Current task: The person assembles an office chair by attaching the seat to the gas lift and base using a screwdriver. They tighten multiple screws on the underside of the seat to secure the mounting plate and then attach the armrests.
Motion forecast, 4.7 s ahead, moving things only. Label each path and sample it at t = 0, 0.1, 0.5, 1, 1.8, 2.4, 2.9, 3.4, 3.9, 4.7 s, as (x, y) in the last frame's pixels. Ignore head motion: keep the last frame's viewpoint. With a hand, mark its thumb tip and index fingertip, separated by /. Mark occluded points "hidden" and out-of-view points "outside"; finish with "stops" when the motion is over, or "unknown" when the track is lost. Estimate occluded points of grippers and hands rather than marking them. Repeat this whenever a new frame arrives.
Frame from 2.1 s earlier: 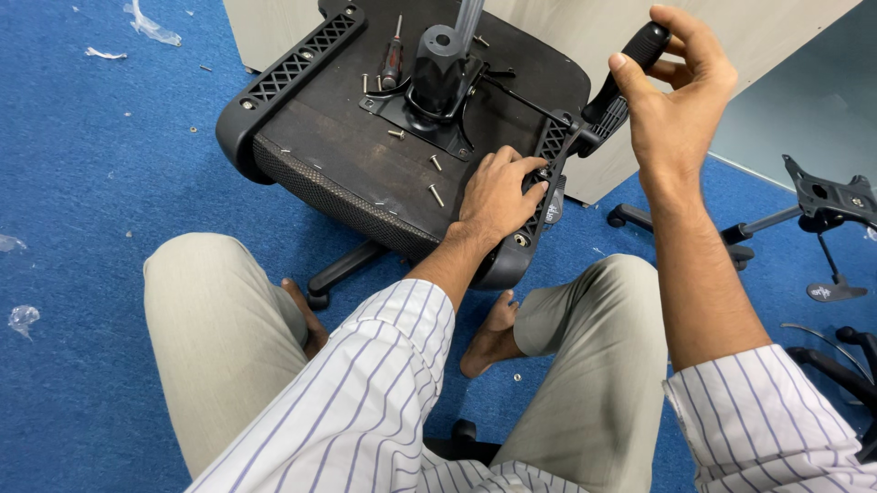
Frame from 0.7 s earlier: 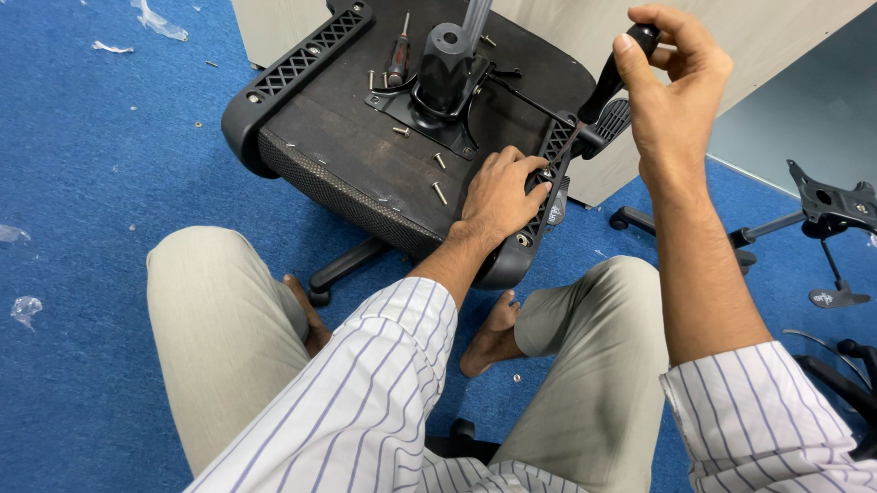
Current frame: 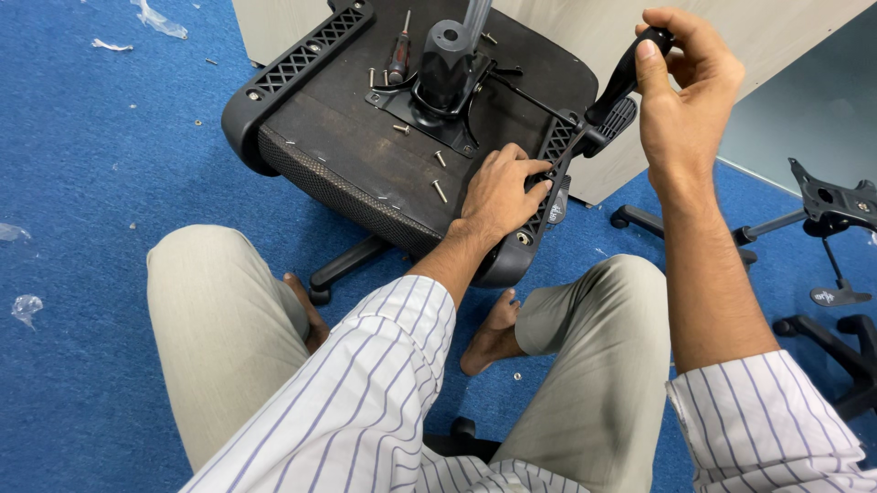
right hand: (642, 50)/(643, 12) (644, 54)/(646, 18) (642, 53)/(644, 15) (648, 46)/(659, 13) (648, 32)/(645, 7) (635, 25)/(637, 3) (639, 27)/(643, 5) (653, 39)/(655, 9) (667, 42)/(657, 18) (653, 38)/(645, 7)

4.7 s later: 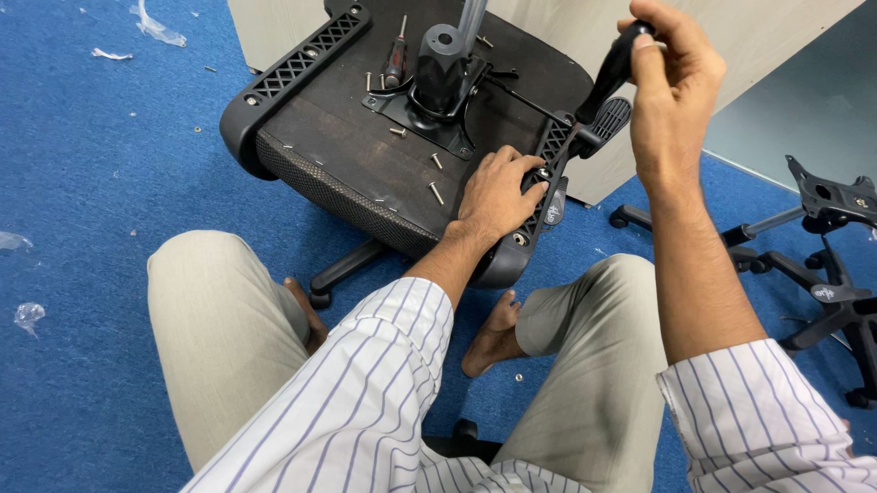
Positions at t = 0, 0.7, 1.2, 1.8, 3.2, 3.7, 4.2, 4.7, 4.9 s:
black-handled screwdriver: (600, 92) (604, 92) (605, 91) (607, 93) (604, 93) (601, 94) (598, 95) (647, 143) (626, 223)
right hand: (644, 39)/(635, 9) (641, 48)/(643, 15) (659, 52)/(646, 20) (633, 30)/(638, 5) (656, 43)/(645, 6) (645, 31)/(636, 21) (617, 36)/(627, 13) (678, 28)/(662, 28) (563, 137)/(565, 140)

